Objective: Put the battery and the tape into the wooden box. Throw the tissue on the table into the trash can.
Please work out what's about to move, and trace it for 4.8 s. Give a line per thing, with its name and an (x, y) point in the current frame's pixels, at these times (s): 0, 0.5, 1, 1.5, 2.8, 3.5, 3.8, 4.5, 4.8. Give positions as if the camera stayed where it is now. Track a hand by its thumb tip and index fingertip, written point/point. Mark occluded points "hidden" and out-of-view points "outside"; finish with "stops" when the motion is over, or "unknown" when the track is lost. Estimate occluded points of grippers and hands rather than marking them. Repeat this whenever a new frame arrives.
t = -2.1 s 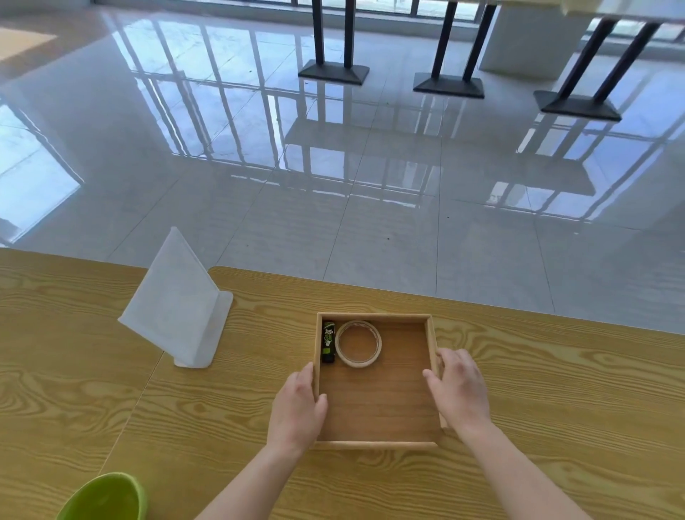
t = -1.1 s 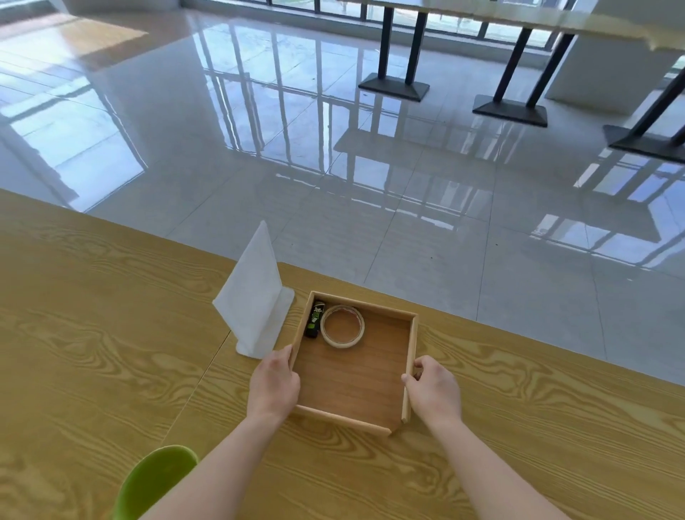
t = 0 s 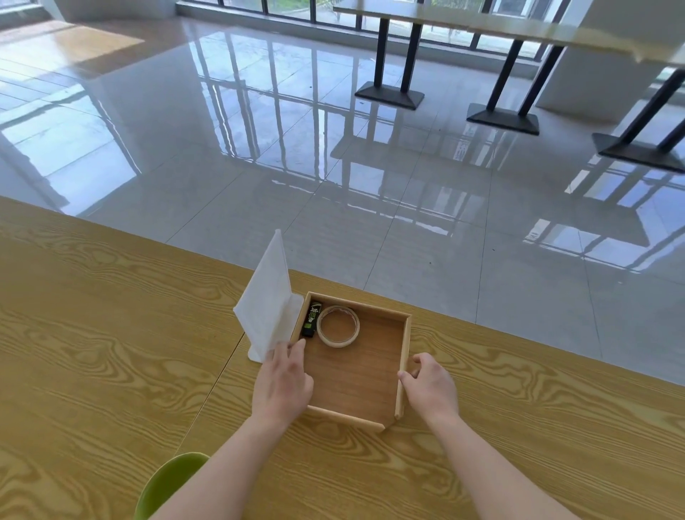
left hand: (302, 371)/(299, 337) (343, 366)/(342, 325) (401, 356)/(408, 309) (636, 321)/(668, 212) outside outside outside outside outside
right hand: (402, 367)/(415, 354) (412, 363)/(429, 343) (475, 376)/(505, 349) outside outside outside outside outside outside

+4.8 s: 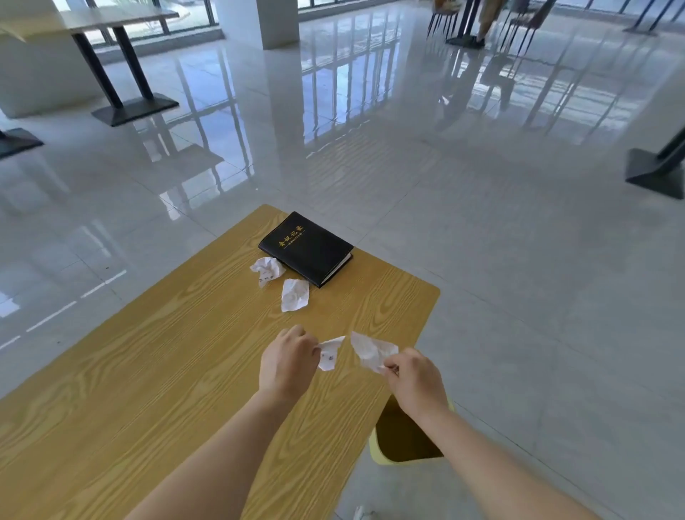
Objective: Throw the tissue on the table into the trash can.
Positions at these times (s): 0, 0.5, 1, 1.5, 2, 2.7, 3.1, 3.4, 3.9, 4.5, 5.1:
crumpled white tissue: (372, 351) (429, 360) (462, 379) (445, 410) (421, 432) (405, 426) stops
crumpled white tissue: (330, 353) (391, 371) (428, 406) (401, 437) (384, 452) (382, 447) stops
left hand: (311, 345)/(309, 355) (390, 368)/(384, 378) (456, 386)/(456, 390) (424, 414)/(419, 412) (402, 428)/(400, 428) (414, 418)/(409, 409) (445, 400)/(438, 386) (467, 383)/(455, 362) (407, 357)/(392, 337) (288, 303)/(277, 291) (268, 268)/(266, 259)
right hand: (384, 364)/(387, 372) (452, 376)/(453, 386) (496, 382)/(493, 390) (472, 410)/(478, 421) (447, 423)/(447, 430) (445, 419)/(445, 414) (464, 397)/(461, 386) (478, 366)/(475, 352) (440, 325)/(433, 308) (333, 293)/(329, 281) (299, 300)/(288, 285)

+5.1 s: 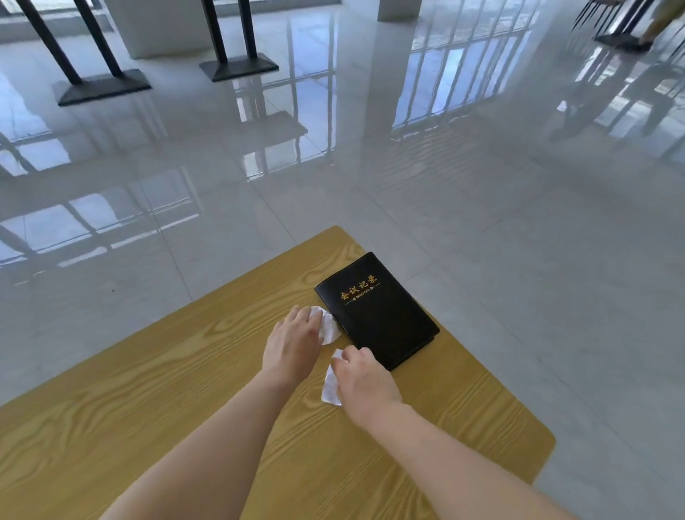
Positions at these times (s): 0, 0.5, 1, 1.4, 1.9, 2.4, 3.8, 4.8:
crumpled white tissue: (334, 380) (339, 396) (383, 409) (454, 459) outside outside outside outside
crumpled white tissue ball: (324, 325) (312, 350) (338, 381) (399, 427) outside outside outside outside
left hand: (319, 331)/(320, 315) (289, 360)/(302, 351) (313, 404)/(327, 389) (375, 455)/(390, 440) outside outside outside outside
right hand: (348, 391)/(339, 363) (355, 403)/(337, 374) (399, 411)/(381, 392) (470, 460)/(454, 445) outside outside outside outside

